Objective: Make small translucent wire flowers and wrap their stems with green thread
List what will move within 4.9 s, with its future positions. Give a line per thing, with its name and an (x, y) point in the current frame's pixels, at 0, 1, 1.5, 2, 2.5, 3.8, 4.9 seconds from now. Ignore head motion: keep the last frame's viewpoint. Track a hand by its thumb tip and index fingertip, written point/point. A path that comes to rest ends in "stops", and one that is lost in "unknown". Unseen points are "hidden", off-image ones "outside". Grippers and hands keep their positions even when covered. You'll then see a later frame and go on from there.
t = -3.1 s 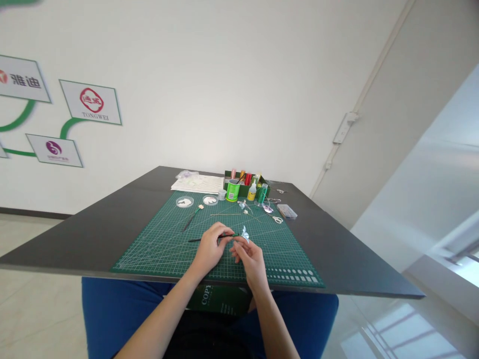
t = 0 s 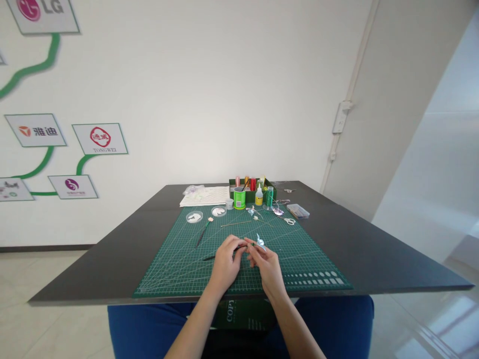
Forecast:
pale blue translucent flower on black stick: (243, 247) (253, 244) (244, 248) (244, 247) (243, 237) hidden hidden
left hand: (245, 246)/(250, 249) (246, 256)/(253, 241) (197, 221)/(201, 221) (169, 215)/(173, 217) (159, 213)/(162, 214) (175, 195)/(177, 194) (182, 191)/(182, 193)
right hand: (248, 245)/(244, 242) (254, 244)/(250, 242) (254, 244)/(250, 242) (255, 244)/(250, 242) (255, 233)/(251, 233) unknown

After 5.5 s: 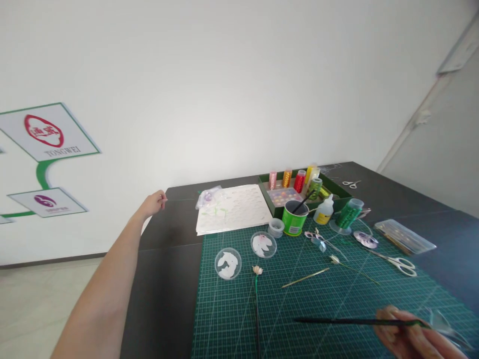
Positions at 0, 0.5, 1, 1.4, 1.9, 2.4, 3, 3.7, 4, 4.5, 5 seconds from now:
pale blue translucent flower on black stick: hidden (391, 323) outside outside outside outside outside outside outside outside outside
left hand: (166, 200)/(165, 202) (146, 214)/(143, 216) (239, 276)/(241, 284) outside outside outside outside outside outside outside outside

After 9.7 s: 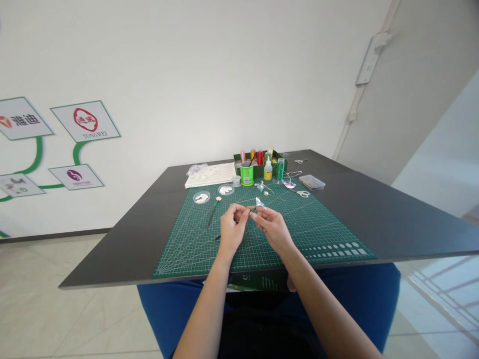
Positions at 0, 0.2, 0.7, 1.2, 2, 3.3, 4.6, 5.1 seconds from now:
pale blue translucent flower on black stick: (246, 212) (246, 212) (246, 211) (238, 206) (245, 213) (208, 215) (205, 186) (220, 179)
long strand of green thread: hidden hidden hidden hidden (260, 204) (307, 190) (365, 206) (365, 206)
left hand: (249, 210)/(248, 215) (250, 210)/(247, 215) (251, 211)/(248, 213) (240, 208)/(242, 209) (248, 213)/(247, 218) (211, 202)/(207, 201) (213, 184)/(209, 185) (226, 181)/(225, 181)
right hand: (251, 214)/(251, 211) (250, 214)/(250, 211) (251, 214)/(249, 211) (259, 208)/(255, 205) (265, 202)/(260, 200) (309, 186)/(313, 183) unknown

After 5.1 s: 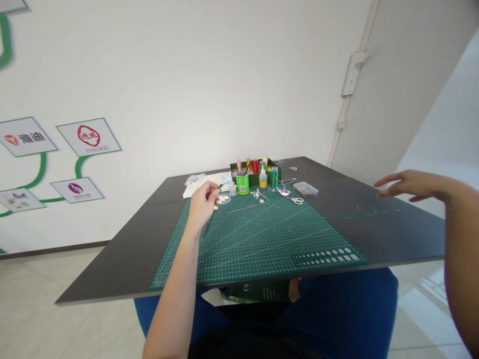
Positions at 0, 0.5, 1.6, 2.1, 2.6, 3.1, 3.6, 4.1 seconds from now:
pale blue translucent flower on black stick: (215, 190) (228, 192) (237, 213) (237, 225) (241, 232) (245, 236) stops
long strand of green thread: (348, 214) (348, 214) (337, 221) (340, 219) (340, 219) (342, 221) (337, 221) (334, 221)
left hand: (221, 192)/(219, 192) (234, 194)/(232, 194) (241, 213)/(240, 216) (238, 225)/(240, 229) (243, 231)/(246, 237) (248, 233)/(252, 239) (248, 234)/(250, 239) (248, 233)/(246, 234)
right hand: (381, 164)/(379, 176) (337, 177)/(337, 174) (249, 216)/(250, 224) (260, 227)/(261, 236) (252, 245)/(248, 232) (250, 242)/(248, 239) (259, 243)/(254, 244) (256, 260)/(246, 261)

